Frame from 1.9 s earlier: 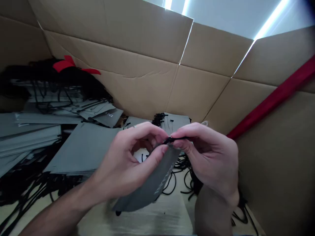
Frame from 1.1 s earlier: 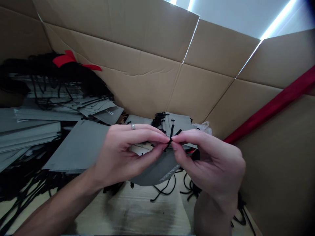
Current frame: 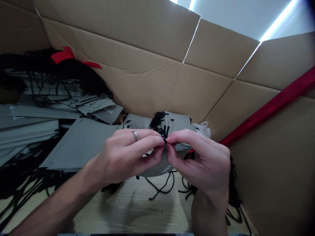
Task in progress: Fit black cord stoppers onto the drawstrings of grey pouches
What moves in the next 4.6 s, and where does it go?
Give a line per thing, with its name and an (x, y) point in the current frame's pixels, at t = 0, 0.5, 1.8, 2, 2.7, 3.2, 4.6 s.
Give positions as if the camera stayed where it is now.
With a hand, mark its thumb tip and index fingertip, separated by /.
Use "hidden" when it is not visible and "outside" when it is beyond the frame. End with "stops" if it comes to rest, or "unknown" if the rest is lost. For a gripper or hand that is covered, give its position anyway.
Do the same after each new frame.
grey INTEX pouch with black drawstring: (157, 168) (154, 185) (157, 165) (157, 182) (161, 178) (164, 171) (159, 176)
left hand: (161, 145)/(164, 146) (158, 150)/(160, 152) (160, 148)/(164, 152) (159, 150)/(163, 153) (159, 149)/(161, 153) (163, 149)/(165, 151) (159, 149)/(166, 149)
right hand: (174, 142)/(169, 147) (169, 150)/(168, 149) (173, 146)/(169, 152) (174, 146)/(173, 152) (174, 150)/(173, 153) (171, 140)/(177, 136) (173, 148)/(173, 147)

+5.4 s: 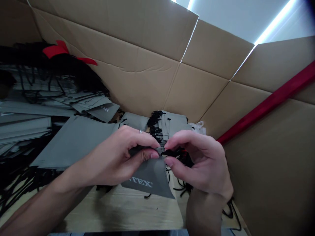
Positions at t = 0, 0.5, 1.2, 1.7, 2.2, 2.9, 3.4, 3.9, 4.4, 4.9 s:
grey INTEX pouch with black drawstring: (147, 173) (135, 193) (141, 170) (129, 188) (126, 185) (138, 170) (138, 172) (129, 197) (147, 171) (148, 171)
left hand: (158, 151)/(158, 163) (151, 157)/(157, 168) (156, 149)/(154, 154) (164, 151)/(165, 146) (162, 152)/(167, 152) (155, 144)/(150, 155) (153, 148)/(150, 160) (151, 160)/(143, 173) (153, 146)/(157, 150) (154, 142)/(157, 145)
right hand: (165, 159)/(167, 154) (168, 159)/(170, 160) (169, 145)/(171, 141) (170, 147)/(172, 143) (166, 155)/(166, 143) (171, 143)/(171, 142) (159, 156)/(162, 154) (162, 160)/(167, 155) (163, 149)/(163, 144) (161, 150)/(163, 149)

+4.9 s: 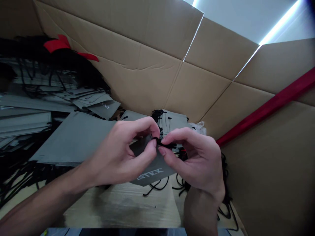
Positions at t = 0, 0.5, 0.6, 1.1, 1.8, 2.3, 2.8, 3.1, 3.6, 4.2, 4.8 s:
grey INTEX pouch with black drawstring: (148, 169) (141, 175) (129, 188) (123, 200) (137, 185) (136, 203) (137, 187) (146, 171) (143, 163) (161, 138) (165, 177)
left hand: (154, 140)/(158, 143) (158, 143)/(156, 152) (156, 147)/(154, 158) (146, 157)/(132, 162) (152, 143)/(151, 161) (162, 162)/(149, 182) (162, 143)/(154, 160) (161, 139)/(155, 154) (160, 139)/(160, 144) (157, 112)/(147, 117) (173, 144)/(174, 135)
right hand: (161, 148)/(163, 147) (163, 148)/(162, 150) (163, 149)/(162, 151) (154, 173)/(163, 159) (158, 156)/(164, 143) (168, 170)/(173, 155) (167, 144)/(172, 132) (171, 143)/(177, 129) (182, 129)/(183, 123) (177, 162)/(161, 139) (173, 144)/(169, 149)

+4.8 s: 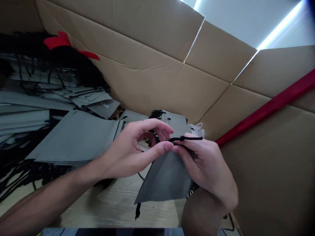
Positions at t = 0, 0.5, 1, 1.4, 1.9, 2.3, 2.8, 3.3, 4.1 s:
grey INTEX pouch with black drawstring: (165, 177) (156, 168) (162, 164) (161, 171) (175, 176) (176, 181) (148, 170) (145, 170) (146, 186)
left hand: (174, 144)/(175, 136) (166, 138)/(167, 134) (168, 141)/(170, 137) (165, 141)/(170, 144) (175, 161)/(181, 164) (175, 166)/(173, 172) (158, 136)/(158, 142) (148, 137)/(151, 143) (151, 154)/(155, 166)
right hand: (173, 144)/(169, 150) (172, 140)/(174, 140) (175, 137)/(174, 135) (176, 142)/(172, 146) (186, 156)/(184, 160) (186, 160)/(183, 164) (168, 140)/(159, 141) (162, 139)/(154, 140) (169, 157)/(165, 158)

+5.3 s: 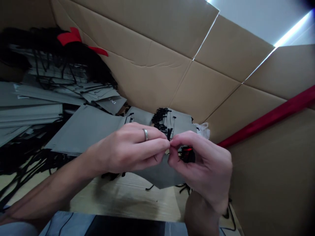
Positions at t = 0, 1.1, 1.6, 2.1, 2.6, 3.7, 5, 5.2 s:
grey INTEX pouch with black drawstring: (160, 172) (167, 166) (155, 180) (169, 164) (163, 179) (171, 173) (170, 164) (168, 168)
left hand: (164, 147)/(164, 151) (165, 148)/(164, 150) (163, 149)/(163, 154) (164, 150)/(168, 149) (166, 151)/(168, 153) (167, 149)/(171, 152) (176, 143)/(181, 140) (171, 143)/(171, 136)
right hand: (176, 147)/(171, 150) (176, 144)/(171, 151) (175, 152)/(175, 154) (178, 145)/(177, 150) (182, 147)/(180, 156) (182, 146)/(181, 153) (185, 142)/(187, 138) (172, 152)/(174, 134)

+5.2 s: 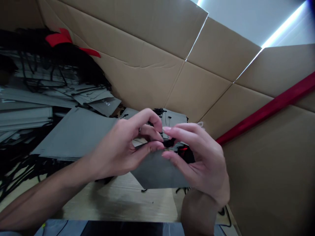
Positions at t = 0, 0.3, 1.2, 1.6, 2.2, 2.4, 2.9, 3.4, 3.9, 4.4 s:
grey INTEX pouch with black drawstring: (157, 169) (154, 184) (150, 190) (138, 190) (130, 201) (123, 204) (146, 179) (157, 162) (152, 165) (159, 174)
left hand: (161, 143)/(161, 136) (160, 147)/(158, 137) (161, 145)/(164, 146) (159, 143)/(158, 154) (159, 159)/(157, 172) (163, 160)/(153, 171) (168, 146)/(167, 140) (163, 143)/(165, 142) (168, 145)/(167, 139) (167, 146)/(155, 158)
right hand: (163, 152)/(163, 135) (162, 152)/(163, 151) (172, 144)/(177, 145) (176, 143)/(180, 148) (163, 163)/(164, 160) (164, 163)/(168, 153) (172, 141)/(169, 141) (171, 140)/(166, 139) (167, 143)/(169, 133) (170, 146)/(174, 139)

